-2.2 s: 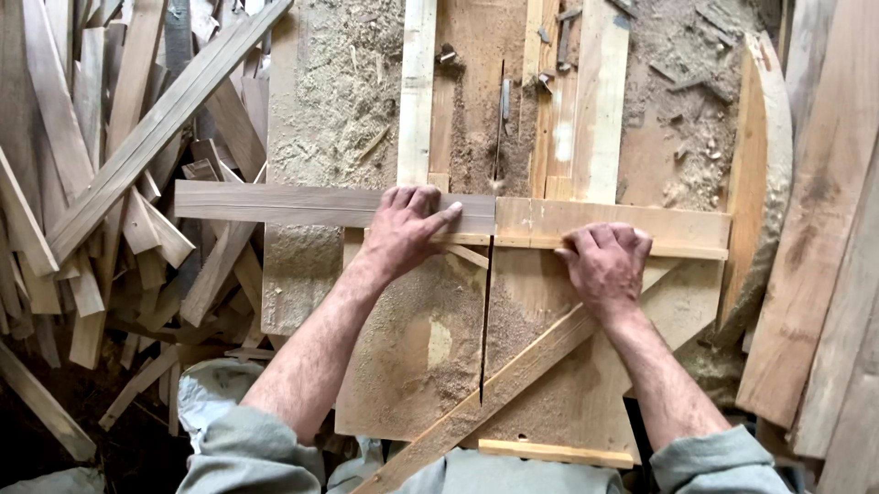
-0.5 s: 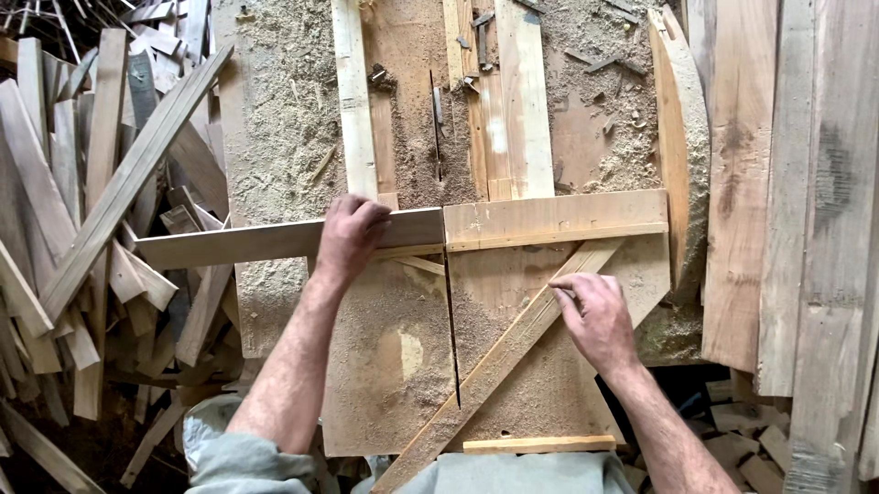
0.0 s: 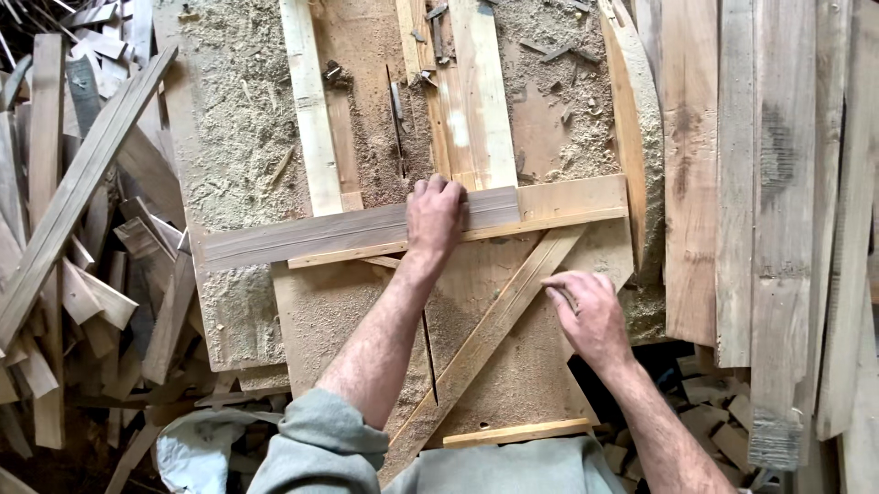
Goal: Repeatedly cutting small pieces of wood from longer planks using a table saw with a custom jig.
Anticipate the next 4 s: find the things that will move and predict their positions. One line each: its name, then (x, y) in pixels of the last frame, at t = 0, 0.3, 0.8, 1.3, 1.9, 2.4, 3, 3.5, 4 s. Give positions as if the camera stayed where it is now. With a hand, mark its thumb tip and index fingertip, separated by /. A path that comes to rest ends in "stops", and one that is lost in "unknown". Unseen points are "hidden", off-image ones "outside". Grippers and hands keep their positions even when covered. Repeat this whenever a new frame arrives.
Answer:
wooden crosscut sled: (453, 313) (453, 313) (448, 287) (440, 224) (455, 303) (455, 303) (448, 257) (452, 241) (452, 285)
gray-brown plank with square ends: (361, 229) (370, 225) (361, 193) (352, 125) (351, 213) (424, 201) (401, 157) (395, 146) (339, 346)
short wood block: hidden hidden hidden hidden (430, 324) (414, 353) stops
left hand: (462, 211)/(458, 203) (466, 201)/(465, 192) (353, 231)/(348, 184) (343, 163)/(341, 116) (397, 233)/(396, 198) (468, 217)/(467, 188) (359, 207)/(355, 159) (361, 189)/(353, 151) (329, 351)/(339, 339)
right hand: (551, 290)/(544, 283) (484, 242)/(481, 181) (460, 203)/(446, 162) (453, 133)/(436, 94) (458, 300)/(453, 286) (481, 241)/(477, 195) (473, 169)/(456, 136) (467, 154)/(463, 120) (444, 315)/(446, 304)

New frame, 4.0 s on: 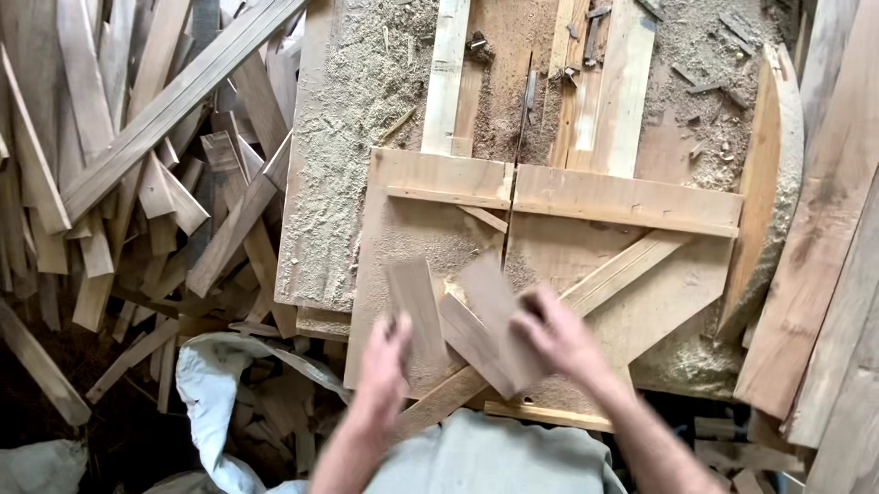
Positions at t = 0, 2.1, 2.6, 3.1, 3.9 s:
long gray plank with pointed end: (179, 103) (179, 103) (166, 106) outside (275, 187)
left hand: (408, 315)/(412, 306) (289, 308)/(294, 311) (176, 137)/(148, 99) outside (271, 183)/(270, 198)

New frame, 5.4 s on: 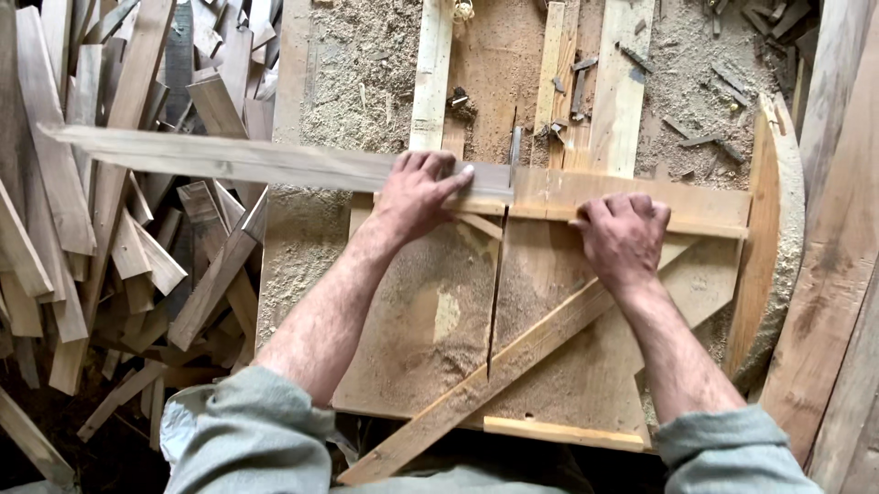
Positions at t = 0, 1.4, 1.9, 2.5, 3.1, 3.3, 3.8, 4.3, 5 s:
wooden crosscut sled: (526, 299) (518, 372) (519, 370) (519, 370) (527, 276) (519, 301) (517, 375) (517, 375) (519, 310)
long gray plank with pointed end: (286, 165) (273, 270) (389, 275) (419, 278) (400, 159) (396, 188) (365, 284) (459, 280) (449, 200)
short wood block: hidden hidden hidden hidden hidden hidden (457, 379) (439, 421) (439, 421)
left hand: (449, 221)/(468, 177) (453, 290)/(462, 248) (565, 293)/(574, 255) (507, 306)/(513, 257) (436, 198)/(457, 160) (433, 212)/(454, 176) (454, 280)/(465, 262) (543, 274)/(551, 261) (433, 224)/(447, 184)
right hand: (583, 226)/(588, 214) (524, 279)/(528, 266) (626, 382)/(627, 366) (555, 293)/(565, 251) (570, 194)/(574, 154) (556, 214)/(565, 176) (512, 392)/(512, 375) (569, 316)/(582, 287) (561, 213)/(554, 185)

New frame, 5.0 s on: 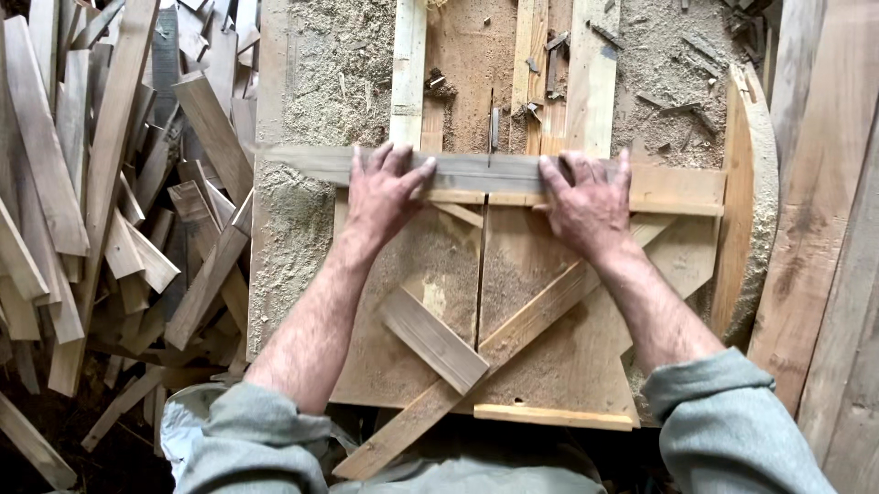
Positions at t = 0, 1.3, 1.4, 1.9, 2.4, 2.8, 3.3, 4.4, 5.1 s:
wooden crosscut sled: (511, 285) (510, 345) (510, 345) (513, 319) (521, 251) (516, 355) stops
long gray plank with pointed end: (433, 170) (488, 233) (486, 233) (487, 207) (489, 135) (443, 243) hidden hidden hidden
dark-grained gray plank: hidden hidden hidden hidden hidden hidden hidden (202, 251) (190, 203)
short wood block: hidden hidden hidden hidden hidden (539, 250) (588, 353) outside hidden
left hand: (423, 206)/(434, 163) (541, 253)/(542, 242) (538, 258)/(540, 242) (434, 247)/(451, 200) (439, 188)/(450, 144) (431, 251)/(430, 234) (387, 171)/(407, 158) outside (274, 220)/(263, 219)
right hand: (549, 187)/(541, 159) (553, 289)/(567, 240) (546, 279)/(550, 230) (550, 238)/(546, 197) (554, 174)/(552, 131) (553, 255)/(555, 234) (604, 356)/(591, 346) outside unknown

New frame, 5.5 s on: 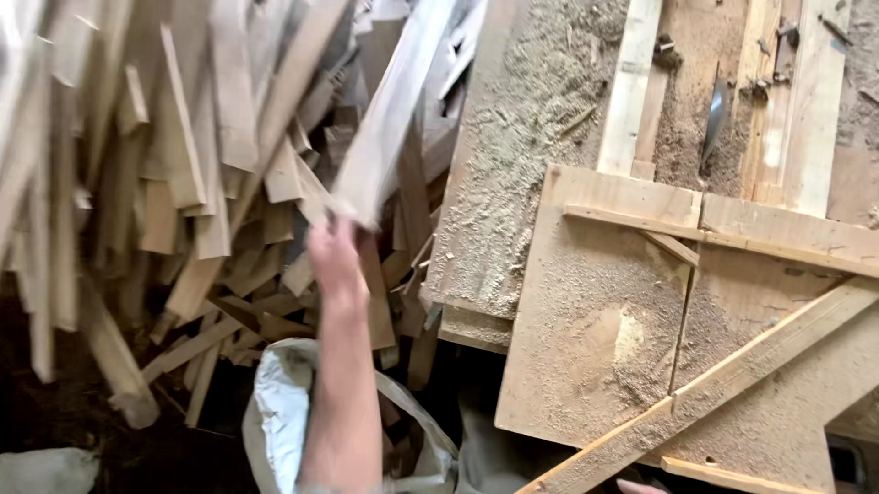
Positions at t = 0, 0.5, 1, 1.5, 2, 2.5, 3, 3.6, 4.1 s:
dark-grained gray plank: (391, 110) (628, 332) outside (726, 255) (739, 219) outside outside (754, 152) (734, 151)
left hand: (360, 213)/(359, 213) (639, 431)/(627, 429) (541, 276)/(548, 278) (464, 269)/(460, 267) (466, 251)/(458, 244) (489, 212)/(480, 182) (592, 216)/(620, 204) (531, 183)/(548, 182) (619, 257)/(654, 210)

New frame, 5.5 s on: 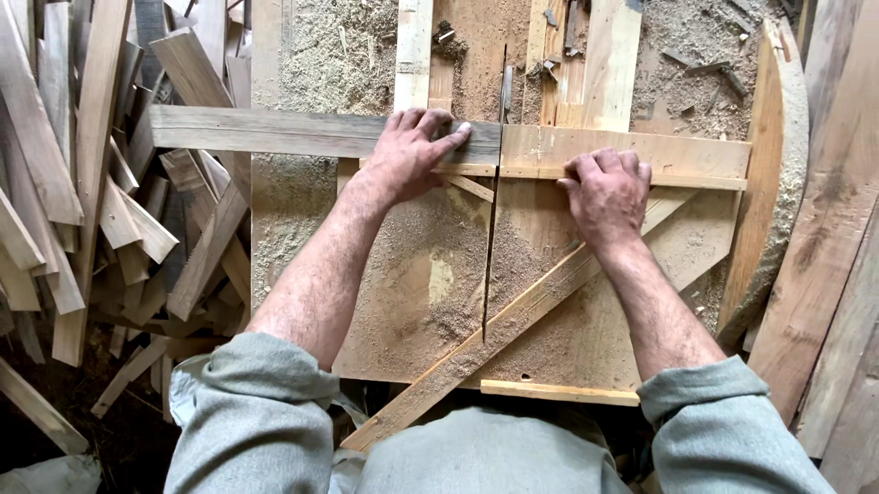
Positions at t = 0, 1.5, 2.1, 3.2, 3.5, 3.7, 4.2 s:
wooden crosscut sled: (522, 258) (525, 229) (517, 321) (515, 321) (519, 267) (523, 228) (515, 327)
dark-grained gray plank: (325, 134) (327, 99) (326, 204) (447, 214) (444, 149) (446, 109) (381, 210)
left hand: (436, 187)/(464, 138) (443, 155)/(472, 95) (445, 246)/(463, 203) (448, 253)/(464, 203) (429, 193)/(447, 141) (428, 153)/(449, 101) (422, 245)/(436, 208)
right hand: (568, 184)/(572, 171) (568, 149)/(580, 137) (570, 259)/(570, 245) (553, 248)/(555, 202) (567, 182)/(563, 140) (567, 141)/(568, 97) (570, 222)/(570, 210)

